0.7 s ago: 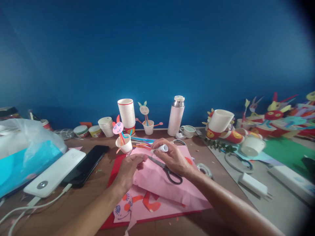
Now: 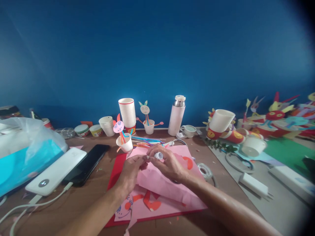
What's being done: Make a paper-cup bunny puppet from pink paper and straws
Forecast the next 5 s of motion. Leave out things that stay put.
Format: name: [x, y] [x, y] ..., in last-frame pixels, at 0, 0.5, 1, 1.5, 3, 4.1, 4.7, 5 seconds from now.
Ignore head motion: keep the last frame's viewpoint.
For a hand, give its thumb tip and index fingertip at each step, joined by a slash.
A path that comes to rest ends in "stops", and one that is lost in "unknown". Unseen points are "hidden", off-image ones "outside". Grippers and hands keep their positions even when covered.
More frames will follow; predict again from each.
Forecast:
white glue stick: [158, 156] [162, 154] [156, 163] [163, 154] [163, 147] [148, 155] [144, 153] [144, 153]
left hand: [147, 157]/[149, 160] [143, 154]/[146, 156] [145, 156]/[145, 159] [144, 155]/[146, 157] [144, 154]/[146, 156] [148, 156]/[151, 157] [145, 153]/[147, 154] [145, 153]/[147, 154]
right hand: [151, 158]/[151, 160] [155, 155]/[154, 156] [150, 165]/[148, 165] [156, 155]/[155, 157] [160, 146]/[157, 148] [147, 160]/[150, 156] [151, 156]/[149, 166] [153, 153]/[148, 165]

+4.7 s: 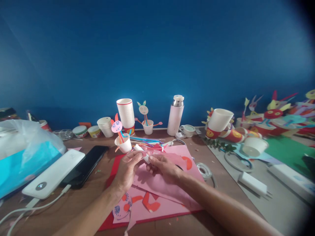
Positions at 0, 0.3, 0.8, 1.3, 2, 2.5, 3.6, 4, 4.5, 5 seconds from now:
white glue stick: [142, 153] [142, 153] [144, 153] [143, 153] [143, 154] [145, 158] [148, 157] [149, 155] [149, 156] [151, 157]
left hand: [143, 154]/[145, 154] [143, 154]/[145, 155] [143, 154]/[145, 154] [143, 154]/[145, 155] [143, 154]/[145, 154] [149, 160]/[151, 164] [151, 164]/[154, 170] [152, 164]/[155, 169] [152, 165]/[156, 171] [139, 152]/[142, 155]
right hand: [150, 156]/[148, 166] [152, 154]/[147, 165] [148, 162]/[148, 165] [148, 161]/[148, 166] [145, 164]/[147, 166] [158, 155]/[157, 150] [156, 147]/[154, 145] [155, 151]/[151, 149] [153, 157]/[151, 154] [158, 147]/[157, 147]

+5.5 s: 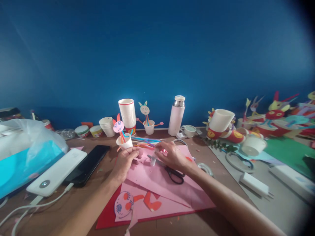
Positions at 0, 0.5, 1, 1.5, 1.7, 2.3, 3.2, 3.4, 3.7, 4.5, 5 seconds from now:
white glue stick: [154, 159] [154, 169] stops
paper-cup bunny puppet with pink face and red ears: [125, 140] [125, 140] [125, 140] [125, 140] [125, 140] [125, 141] [127, 139] [132, 142] [139, 148] [145, 144] [146, 145]
left hand: [140, 151]/[142, 153] [141, 152]/[141, 155] [145, 157]/[145, 161] [148, 157]/[149, 163] [130, 142]/[131, 146] [126, 142]/[113, 134] [127, 140]/[119, 126] [130, 143]/[126, 126] [136, 150]/[131, 129] [135, 152]/[133, 130] [134, 149]/[134, 149]
right hand: [159, 151]/[156, 148] [161, 151]/[161, 152] [153, 158]/[150, 157] [152, 161]/[148, 162] [156, 152]/[154, 154] [155, 151]/[155, 153] [159, 144]/[160, 147] [156, 152]/[157, 153] [156, 157]/[156, 158] [160, 157]/[159, 157] [160, 158]/[160, 159]

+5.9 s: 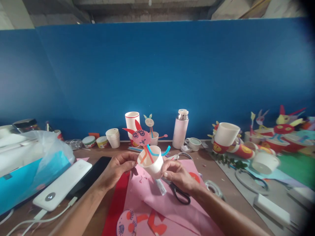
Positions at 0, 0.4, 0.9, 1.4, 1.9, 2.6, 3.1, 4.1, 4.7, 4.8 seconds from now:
paper-cup bunny puppet with pink face and red ears: [151, 161] [152, 160] [148, 165] [143, 172] [142, 173] [142, 173] [142, 173] [145, 169] [152, 158] [152, 158]
left hand: [137, 162]/[139, 162] [138, 160]/[139, 158] [134, 154]/[138, 152] [140, 160]/[142, 158] [140, 162]/[141, 162] [138, 162]/[141, 164] [137, 161]/[142, 167] [136, 157]/[140, 159] [136, 153]/[137, 153] [137, 156]/[140, 155]
right hand: [164, 175]/[163, 175] [164, 172]/[164, 174] [160, 176]/[159, 178] [156, 185]/[156, 186] [156, 186]/[155, 188] [155, 186]/[155, 188] [154, 186]/[154, 188] [157, 180]/[156, 182] [164, 168]/[163, 171] [163, 169]/[163, 171]

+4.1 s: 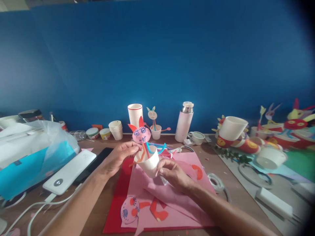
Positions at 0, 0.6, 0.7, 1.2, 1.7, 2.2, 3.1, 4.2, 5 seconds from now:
paper-cup bunny puppet with pink face and red ears: [148, 160] [155, 149] [155, 149] [153, 153] [151, 156] [152, 153] [151, 153] [149, 157] [151, 159]
left hand: [139, 148]/[143, 150] [139, 144]/[140, 144] [140, 147]/[143, 147] [143, 156]/[141, 156] [140, 158]/[139, 158] [140, 154]/[141, 154] [150, 160]/[155, 150] [153, 158]/[155, 156] [154, 160]/[157, 161]
right hand: [160, 170]/[159, 173] [167, 159]/[166, 162] [167, 160]/[166, 162] [165, 165]/[165, 167] [164, 169]/[163, 170] [164, 165]/[164, 167] [163, 163]/[162, 166] [172, 144]/[172, 148] [170, 146]/[172, 147]

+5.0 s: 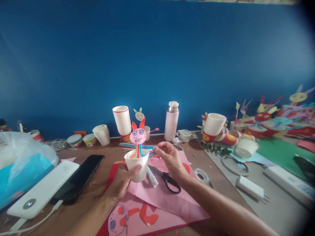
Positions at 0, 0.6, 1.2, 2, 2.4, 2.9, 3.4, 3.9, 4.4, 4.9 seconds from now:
paper-cup bunny puppet with pink face and red ears: [137, 163] [137, 164] [137, 164] [137, 164] [136, 163] [140, 159] [140, 160] [141, 160] [141, 158] [141, 163]
left hand: [141, 164]/[144, 165] [140, 163]/[144, 155] [140, 164]/[143, 154] [141, 164]/[143, 154] [140, 164]/[142, 154] [133, 157]/[135, 148] [125, 151]/[127, 150] [130, 162]/[132, 160] [131, 168]/[134, 169] [128, 162]/[132, 163]
right hand: [156, 148]/[159, 148] [156, 148]/[159, 142] [155, 150]/[154, 153] [155, 150]/[153, 150] [156, 150]/[154, 152] [158, 148]/[157, 151] [158, 150]/[157, 152] [160, 148]/[158, 149] [160, 147]/[159, 148] [157, 149]/[157, 151]

